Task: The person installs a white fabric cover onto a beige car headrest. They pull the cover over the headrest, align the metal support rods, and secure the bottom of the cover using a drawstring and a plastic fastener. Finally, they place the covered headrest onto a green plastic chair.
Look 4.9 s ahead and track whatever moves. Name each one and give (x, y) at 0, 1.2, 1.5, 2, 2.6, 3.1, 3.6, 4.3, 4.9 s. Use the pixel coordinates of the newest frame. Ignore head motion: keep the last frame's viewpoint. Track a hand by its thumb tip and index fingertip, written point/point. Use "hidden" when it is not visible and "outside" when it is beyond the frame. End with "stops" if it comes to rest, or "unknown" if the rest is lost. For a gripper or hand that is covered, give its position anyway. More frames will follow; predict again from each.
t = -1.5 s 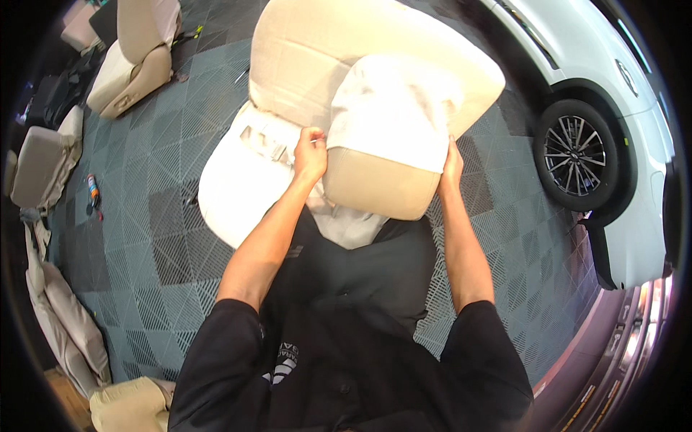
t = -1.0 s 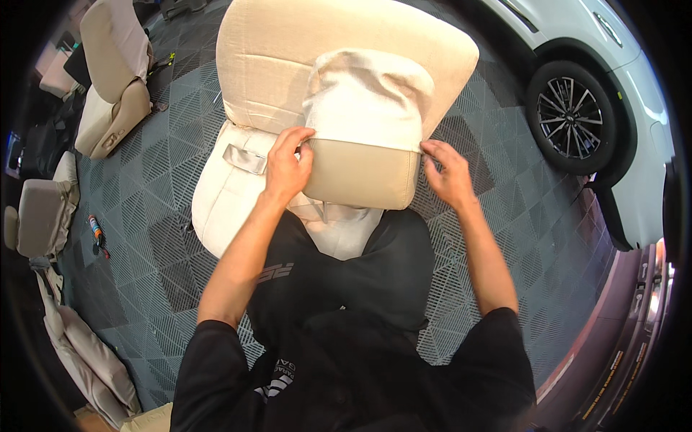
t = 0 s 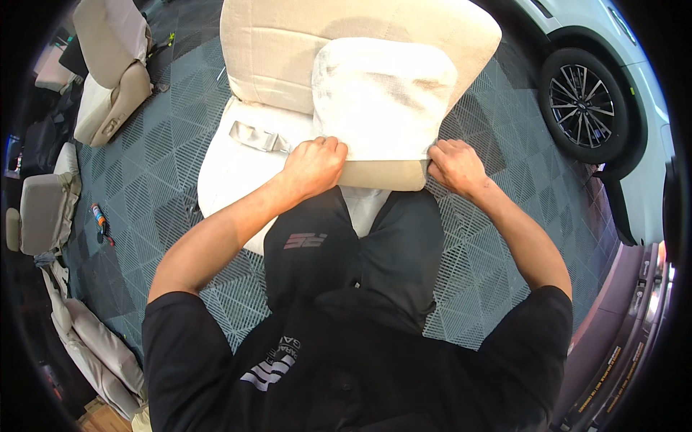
beige car headrest with metal rods: (381, 151) (382, 213) (399, 237) (404, 235) (407, 226) (372, 139) (360, 134) (364, 148) (355, 172)
white fabric headrest cover with drawstring: (382, 103) (382, 213) (399, 237) (404, 235) (407, 226) (372, 122) (358, 115) (367, 104) (328, 132)
left hand: (332, 165)/(332, 157) (297, 207)/(307, 201) (331, 177)/(330, 186) (409, 166)/(401, 181) (317, 185)/(332, 186) (283, 117)/(303, 117) (279, 129)/(293, 129) (354, 196)/(305, 137) (343, 192)/(318, 150)
right hand: (438, 163)/(442, 161) (446, 150)/(428, 162) (441, 143)/(429, 168) (428, 144)/(418, 166) (482, 175)/(461, 163) (442, 91)/(444, 80) (414, 96)/(423, 89) (364, 144)/(345, 143) (375, 139)/(372, 125)

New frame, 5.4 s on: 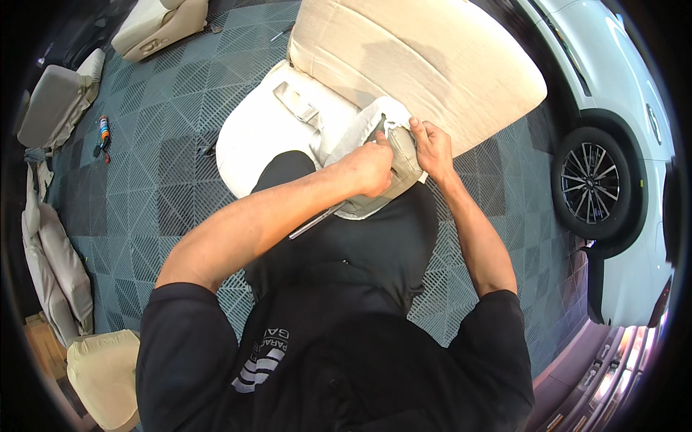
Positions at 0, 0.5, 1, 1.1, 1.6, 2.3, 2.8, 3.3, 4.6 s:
beige car headrest with metal rods: (394, 164) (399, 175) (394, 178) (393, 179) (399, 181) (396, 180) (387, 180) stops
white fabric headrest cover with drawstring: (370, 124) (380, 131) (378, 143) (379, 141) (386, 141) (377, 153) (368, 156) (364, 161) (387, 137)
left hand: (388, 173)/(374, 134) (403, 177)/(391, 146) (360, 191)/(351, 174) (365, 178)/(362, 163) (407, 155)/(401, 147) (412, 140)/(411, 149) (402, 126)/(399, 135) (405, 134)/(398, 132) (392, 164)/(377, 167)
right hand: (411, 119)/(415, 139) (414, 145)/(434, 157) (423, 173)/(439, 160) (422, 176)/(429, 158) (447, 149)/(444, 149) (444, 98)/(441, 99) (407, 145)/(412, 136) (415, 137)/(409, 140) (420, 167)/(435, 143)

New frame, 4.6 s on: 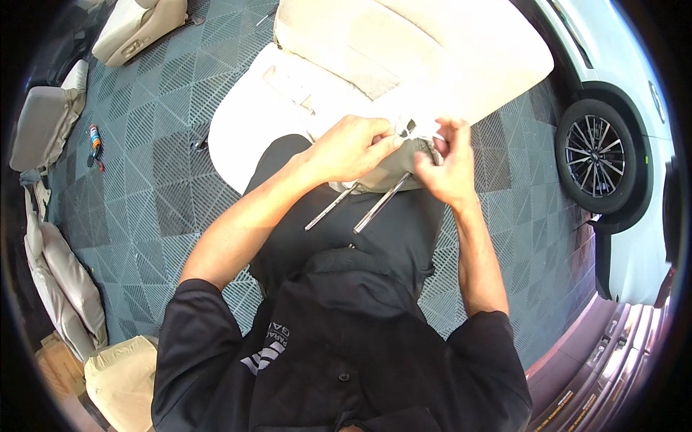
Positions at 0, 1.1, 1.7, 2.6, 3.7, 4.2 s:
beige car headrest with metal rods: (395, 162) (378, 164) (398, 157) (375, 139) (388, 138) (386, 136)
white fabric headrest cover with drawstring: (389, 117) (366, 134) (384, 121) (372, 106) (390, 109) (382, 108)
left hand: (397, 145)/(380, 149) (433, 184)/(426, 201) (391, 186)/(381, 180) (388, 169)/(394, 163) (424, 192)/(426, 204) (414, 194)/(411, 211)
right hand: (426, 146)/(440, 120) (398, 120)/(415, 145) (433, 86)/(441, 119) (392, 136)/(400, 126) (421, 124)/(420, 144) (435, 125)/(433, 147)

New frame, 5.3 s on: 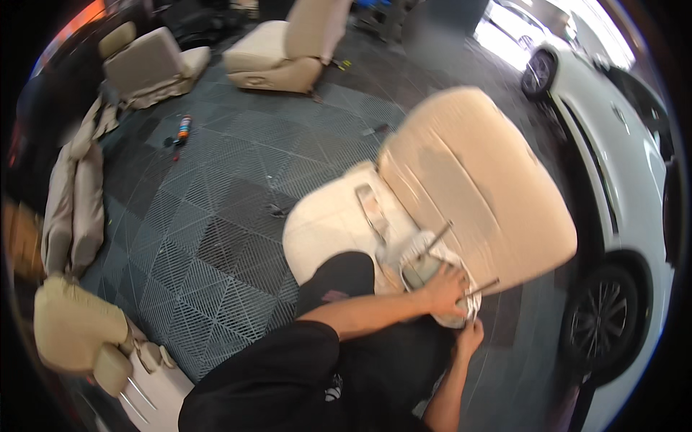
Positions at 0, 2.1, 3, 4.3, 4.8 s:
beige car headrest with metal rods: (430, 275) (420, 296) (413, 290) (424, 287) (417, 296)
white fabric headrest cover with drawstring: (430, 259) (423, 290) (412, 288) (424, 287) (417, 295)
left hand: (461, 311)/(468, 279) (417, 258)/(409, 247) (421, 261)/(407, 243) (423, 241)/(416, 228) (403, 254)/(391, 251)
right hand: (469, 318)/(466, 316) (423, 327)/(417, 337) (444, 306)/(452, 296) (468, 293)/(469, 286) (436, 332)/(438, 329)

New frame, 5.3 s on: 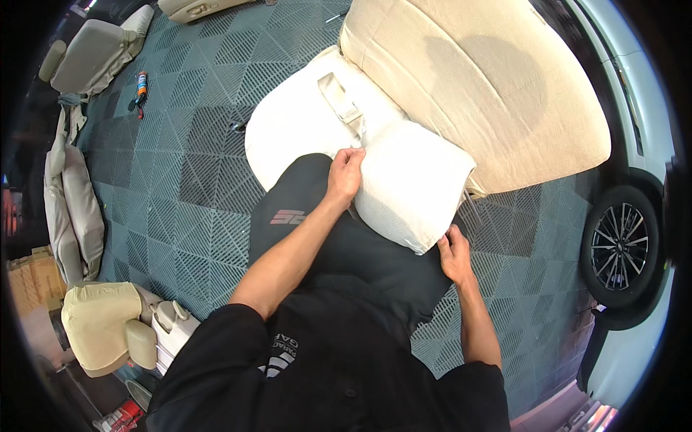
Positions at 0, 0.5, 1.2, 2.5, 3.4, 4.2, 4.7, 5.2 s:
beige car headrest with metal rods: (413, 188) (413, 183) (412, 174) (405, 140) (421, 156) (428, 155) (428, 172) (431, 180)
white fabric headrest cover with drawstring: (413, 186) (413, 180) (412, 172) (401, 135) (413, 131) (417, 143) (400, 181) (419, 193)
left hand: (359, 150)/(360, 154) (366, 130)/(371, 144) (360, 112)/(360, 127) (352, 122)/(341, 129) (399, 165)/(408, 159) (395, 195)/(390, 179) (378, 215)/(396, 184) (426, 163)/(422, 156)
right hand: (439, 234)/(441, 232) (442, 222)/(439, 217) (445, 204)/(442, 208) (446, 165)/(444, 172) (430, 178)/(419, 179) (469, 161)/(458, 169) (422, 201)/(419, 195) (485, 170)/(462, 161)

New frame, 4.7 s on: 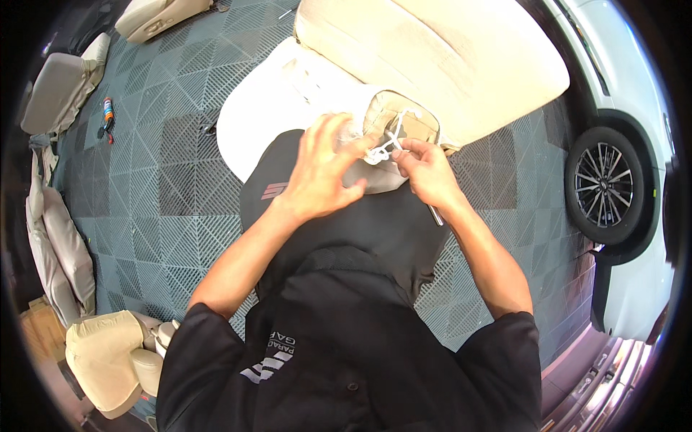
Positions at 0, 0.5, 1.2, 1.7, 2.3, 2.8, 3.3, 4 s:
beige car headrest with metal rods: (398, 127) (403, 134) (396, 145) (384, 151) (392, 152) (388, 149) (397, 154) (403, 142)
white fabric headrest cover with drawstring: (373, 140) (394, 148) (387, 152) (374, 155) (383, 155) (380, 154) (391, 157) (397, 145)
left hand: (358, 175)/(369, 138) (395, 117)/(389, 112) (431, 80)/(434, 102) (407, 94)/(379, 97) (443, 101)/(428, 102) (411, 105)/(406, 93) (433, 113)/(430, 117) (438, 116)/(425, 115)
right hand: (398, 154)/(394, 152) (452, 116)/(429, 112) (414, 109)/(439, 96) (400, 120)/(403, 113) (392, 105)/(385, 108) (408, 109)/(420, 98) (427, 121)/(435, 107) (439, 126)/(441, 120)

